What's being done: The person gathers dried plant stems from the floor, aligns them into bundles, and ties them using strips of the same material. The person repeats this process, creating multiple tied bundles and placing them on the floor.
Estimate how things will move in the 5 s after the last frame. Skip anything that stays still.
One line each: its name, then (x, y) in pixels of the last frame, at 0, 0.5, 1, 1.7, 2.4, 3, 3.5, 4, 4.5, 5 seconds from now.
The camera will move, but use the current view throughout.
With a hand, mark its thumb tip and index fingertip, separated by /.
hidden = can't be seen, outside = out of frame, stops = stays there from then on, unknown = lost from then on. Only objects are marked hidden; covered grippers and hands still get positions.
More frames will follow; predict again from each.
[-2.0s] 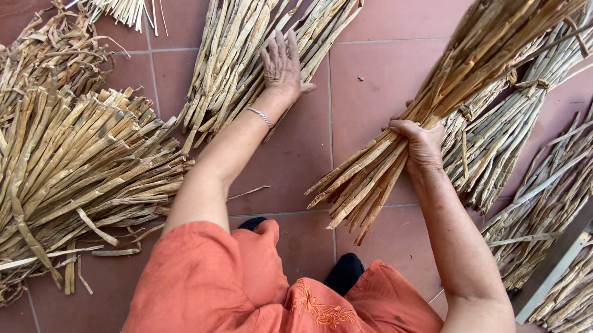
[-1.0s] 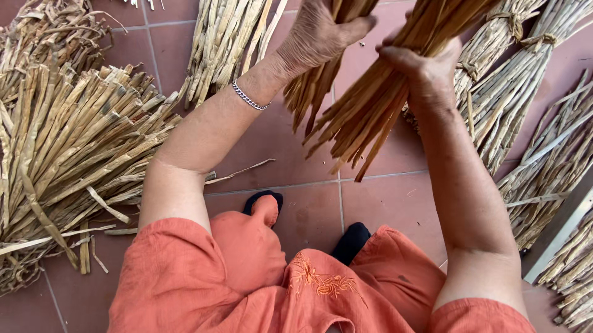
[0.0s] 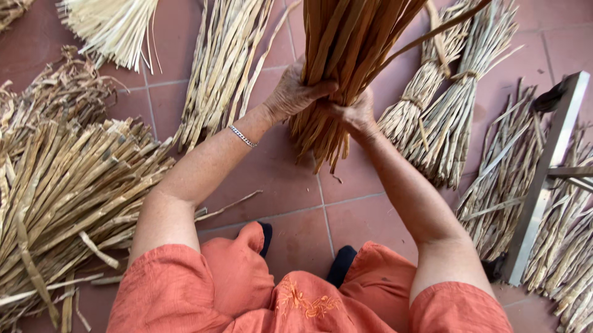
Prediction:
large bundle of tan dried stems: (341, 69) (348, 63) (324, 76) (294, 78) (285, 82) (247, 89) (208, 83) (307, 104) (300, 97) (349, 111)
thin dried tying strip: hidden hidden hidden hidden (337, 56) (344, 87) (464, 62) (384, 68) (382, 86) (336, 96)
left hand: (338, 94)/(337, 63) (343, 108)/(342, 69) (330, 130)/(301, 58) (310, 82)/(308, 61) (309, 98)/(306, 82) (257, 61)/(253, 51) (213, 55)/(207, 44) (322, 97)/(327, 84) (312, 87)/(313, 79) (344, 125)/(339, 95)
right hand: (323, 102)/(327, 82) (319, 111)/(325, 84) (322, 125)/(342, 61) (298, 115)/(313, 60) (323, 87)/(323, 90) (354, 76)/(348, 80) (499, 66)/(482, 65) (419, 62)/(394, 65) (414, 70)/(404, 77) (345, 121)/(348, 118)

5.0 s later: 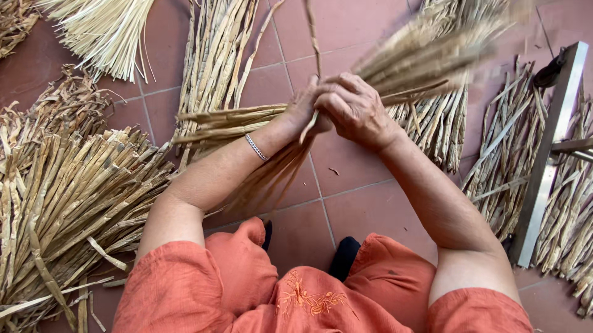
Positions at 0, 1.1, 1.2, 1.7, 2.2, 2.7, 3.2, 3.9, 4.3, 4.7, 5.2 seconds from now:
large bundle of tan dried stems: (334, 97) (298, 104) (311, 105) (336, 93) (347, 106) (376, 101) (371, 83) (370, 78) (376, 73) (372, 67) (367, 75)
thin dried tying strip: (319, 83) (272, 63) (282, 69) (293, 62) (299, 57) (327, 70) (351, 77) (350, 90) (349, 74) (353, 53) (353, 80)
left hand: (334, 113)/(326, 84) (276, 70)/(289, 85) (290, 84)/(306, 88) (329, 73)/(337, 73) (321, 63)/(318, 61) (342, 91)/(344, 74) (336, 87)/(333, 74) (339, 99)/(337, 107) (339, 90)/(330, 83) (341, 50)/(339, 54) (340, 100)/(339, 99)
right hand: (326, 105)/(327, 102) (304, 112)/(316, 79) (303, 115)/(304, 84) (311, 104)/(325, 66) (334, 100)/(325, 88) (355, 91)/(361, 85) (349, 91)/(355, 76) (356, 81)/(362, 65) (358, 70)/(366, 53) (359, 64)/(365, 44) (355, 72)/(360, 58)

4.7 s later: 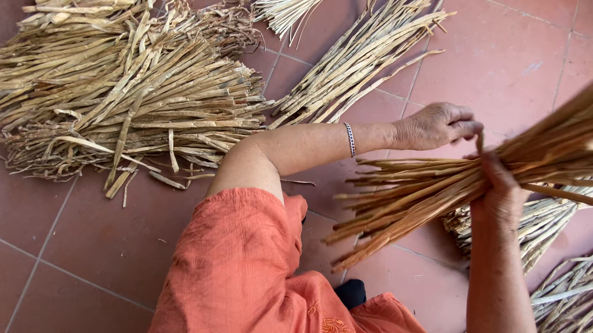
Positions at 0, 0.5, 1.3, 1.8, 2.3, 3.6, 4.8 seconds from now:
large bundle of tan dried stems: (496, 168) (486, 172) (494, 177) (489, 177) (468, 194) (475, 145) (487, 148)
bunch of yellowish dried stems: (357, 63) (357, 63) (357, 63) (357, 63) (357, 63) (357, 63) (402, 124)
thin dried tying strip: (480, 143) (465, 166) (478, 164) (471, 162) (463, 165) (522, 115) (522, 115)
left hand: (477, 135)/(470, 136) (446, 176)/(444, 174) (470, 174)/(464, 177) (459, 166)/(445, 172) (411, 222)/(436, 167) (344, 101)/(318, 47) (360, 160)/(367, 132)
right hand: (486, 158)/(503, 145) (477, 162)/(489, 153) (485, 166)/(491, 151) (485, 170)/(496, 148) (501, 177)/(475, 147) (441, 172)/(461, 179) (421, 139)/(417, 125)

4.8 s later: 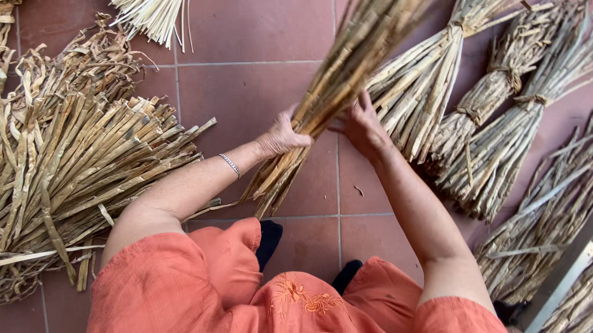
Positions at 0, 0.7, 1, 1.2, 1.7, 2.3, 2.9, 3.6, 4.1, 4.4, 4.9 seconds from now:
bunch of yellowish dried stems: (329, 97) (353, 93) (318, 104) (314, 105) (304, 105) (282, 81) (293, 140) (281, 142) (287, 143) (290, 144) (291, 145)
bunch of greyish dried stems: (537, 213) (537, 213) (537, 213) (537, 213) (537, 213) (537, 213) (537, 213) (537, 213) (563, 264) (551, 260) (534, 277)
left hand: (309, 141)/(306, 107) (360, 108)/(351, 48) (337, 122)/(314, 51) (329, 131)/(299, 54) (326, 91)/(310, 65) (307, 108)/(299, 68) (305, 125)/(296, 85) (268, 93)/(269, 87) (275, 107)/(271, 95) (279, 109)/(276, 97) (285, 107)/(280, 96)
right hand: (354, 106)/(352, 81) (340, 58)/(356, 43) (295, 115)/(313, 64) (291, 129)/(319, 55) (289, 112)/(312, 52) (256, 99)/(305, 32) (231, 89)/(278, 45) (494, 219)/(538, 247) (484, 222)/(556, 253) (494, 235)/(542, 244) (474, 243)/(488, 235)

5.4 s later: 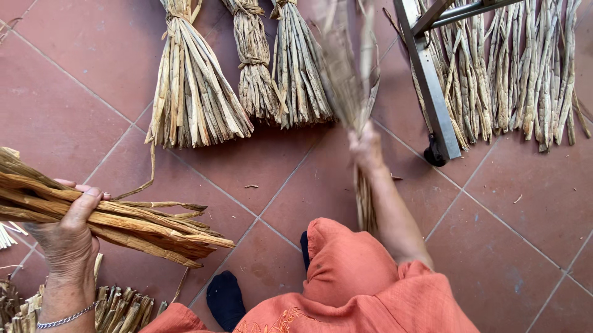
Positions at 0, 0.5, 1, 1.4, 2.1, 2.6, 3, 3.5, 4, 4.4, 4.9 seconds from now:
bunch of yellowish dried stems: (97, 211) (96, 216) (60, 195) (77, 181) (35, 207) (42, 183) (22, 194) (44, 181) (16, 191) stops
bunch of greyish dried stems: (357, 116) (369, 103) (325, 107) (156, 133) (45, 183) hidden hidden hidden hidden hidden hidden
single broad dried stem: hidden hidden hidden hidden hidden hidden (29, 147) (32, 138) (35, 129) (38, 134) (62, 140)
left hand: (93, 192)/(75, 191) (97, 195)/(78, 194) (94, 183)/(74, 175) (108, 167)/(78, 135) (57, 193)/outside (88, 202)/outside (32, 183)/(12, 169) (54, 183)/(34, 168) (35, 179)/(17, 168) (37, 179)/(20, 166) (35, 178)/(21, 171)
right hand: (351, 131)/(354, 127) (369, 114)/(380, 101) (364, 110)/(372, 94) (197, 144)/(193, 123) (73, 200)/(19, 157) (106, 203)/(58, 165) (59, 202)/(37, 165) (81, 173)/(80, 156) (67, 167)/(24, 130) (67, 168)/(53, 163) (60, 165)/(59, 164)

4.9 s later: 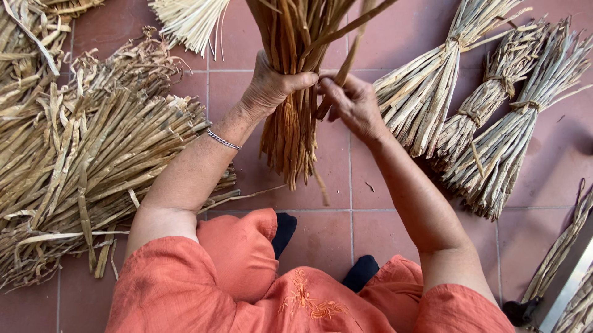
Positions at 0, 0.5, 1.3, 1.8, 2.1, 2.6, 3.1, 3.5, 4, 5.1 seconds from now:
bunch of yellowish dried stems: (293, 74) (285, 88) (296, 79) (293, 91) (282, 77) (281, 77) (291, 80) (292, 75) (285, 71) (227, 57)
single broad dried stem: (345, 69) (354, 74) (331, 124) (320, 87) (336, 90) (310, 80) hidden hidden hidden hidden
left hand: (315, 77)/(312, 64) (293, 86)/(299, 71) (317, 73)/(310, 65) (311, 87)/(310, 71) (299, 68)/(293, 47) (302, 62)/(298, 54) (317, 86)/(303, 73) (318, 93)/(307, 53) (306, 80)/(305, 61) (237, 32)/(234, 23)
right hand: (328, 82)/(318, 76) (342, 103)/(341, 106) (330, 135)/(337, 108) (316, 103)/(311, 91) (333, 84)/(330, 79) (312, 111)/(308, 80) (311, 86)/(307, 69) (314, 85)/(312, 69) (301, 101)/(307, 46) (338, 130)/(337, 114)

